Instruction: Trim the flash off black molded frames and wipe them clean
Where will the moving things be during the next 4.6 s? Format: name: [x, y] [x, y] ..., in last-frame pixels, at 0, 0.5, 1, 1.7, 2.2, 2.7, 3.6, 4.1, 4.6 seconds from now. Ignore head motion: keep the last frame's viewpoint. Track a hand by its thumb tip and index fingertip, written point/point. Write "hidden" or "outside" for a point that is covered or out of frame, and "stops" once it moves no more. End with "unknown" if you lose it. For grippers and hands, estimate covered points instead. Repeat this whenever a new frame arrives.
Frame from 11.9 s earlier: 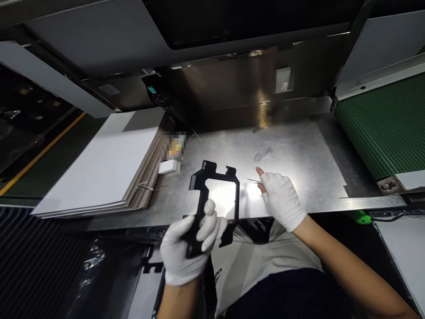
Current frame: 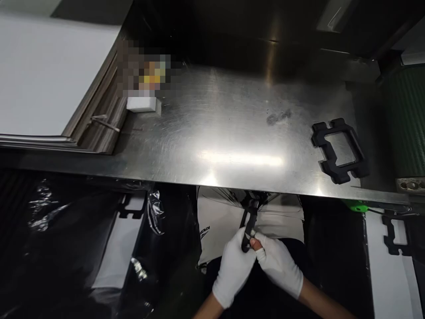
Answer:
black molded frame: [250, 226] [249, 227] [249, 225] [251, 229] [229, 231] [222, 239] [225, 242] [224, 240] [226, 238]
metal utility knife: [252, 239] [252, 241] [252, 240] [271, 221] [266, 219] [251, 253] [251, 256] [254, 251] [251, 255]
left hand: [255, 245]/[256, 241] [255, 244]/[254, 244] [253, 244]/[253, 244] [246, 248]/[255, 246] [235, 239]/[237, 239] [244, 251]/[237, 252] [247, 253]/[237, 258] [245, 251]/[236, 256] [246, 251]/[236, 252]
right hand: [252, 239]/[247, 246] [252, 240]/[250, 249] [251, 239]/[249, 249] [264, 222]/[260, 215] [258, 219]/[257, 226] [253, 251]/[258, 264] stops

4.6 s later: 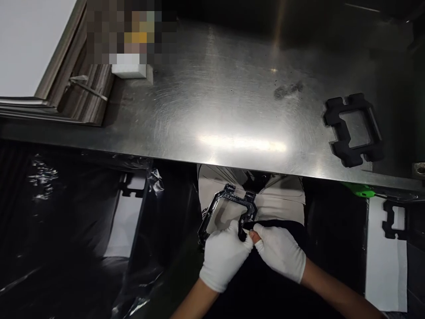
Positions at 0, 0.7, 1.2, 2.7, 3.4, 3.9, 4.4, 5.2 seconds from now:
black molded frame: [226, 217] [226, 217] [224, 209] [240, 140] [210, 171] [212, 177] [184, 211] [166, 219]
metal utility knife: [251, 233] [251, 232] [269, 216] [261, 147] [280, 139] stops
left hand: [246, 230]/[236, 230] [246, 229]/[236, 235] [234, 216]/[235, 237] [239, 154]/[242, 165] [126, 189]/[162, 196] [138, 191]/[168, 202] [190, 240]/[188, 207] [184, 238]/[184, 238]
right hand: [253, 231]/[256, 240] [253, 231]/[255, 239] [267, 220]/[270, 233] [270, 153]/[265, 153] [265, 149]/[225, 146] [260, 165]/[232, 166] [230, 179]/[230, 172] [150, 209]/[165, 172]

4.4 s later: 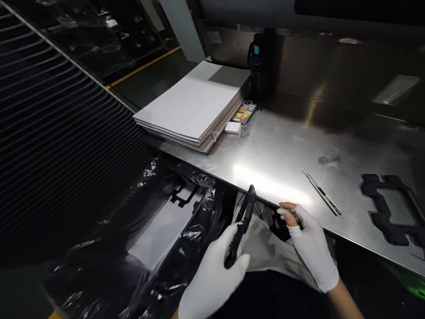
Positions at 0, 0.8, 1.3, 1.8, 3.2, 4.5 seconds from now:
black molded frame: [242, 226] [234, 227] [235, 231] [235, 235] [244, 247] [242, 246]
white sponge block: [233, 128] [233, 128] [233, 128] [251, 172] [253, 215] [251, 226]
left hand: [244, 252]/[243, 225] [238, 249]/[238, 249] unknown
right hand: [284, 212]/[279, 206] [235, 214]/[242, 193] [237, 136]/[235, 130] [249, 180]/[245, 173] [252, 230]/[240, 220] [255, 234]/[244, 221]

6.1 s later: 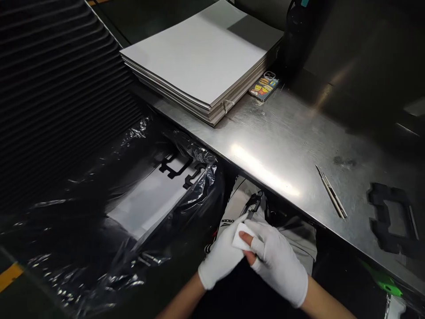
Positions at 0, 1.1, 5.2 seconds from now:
black molded frame: hidden [252, 210] [229, 177]
black molded frame: [396, 221] [396, 221] [325, 220]
white sponge block: [243, 237] [244, 239] [259, 101]
right hand: [250, 242]/[240, 228] [252, 241]/[242, 224] [271, 248]/[277, 251]

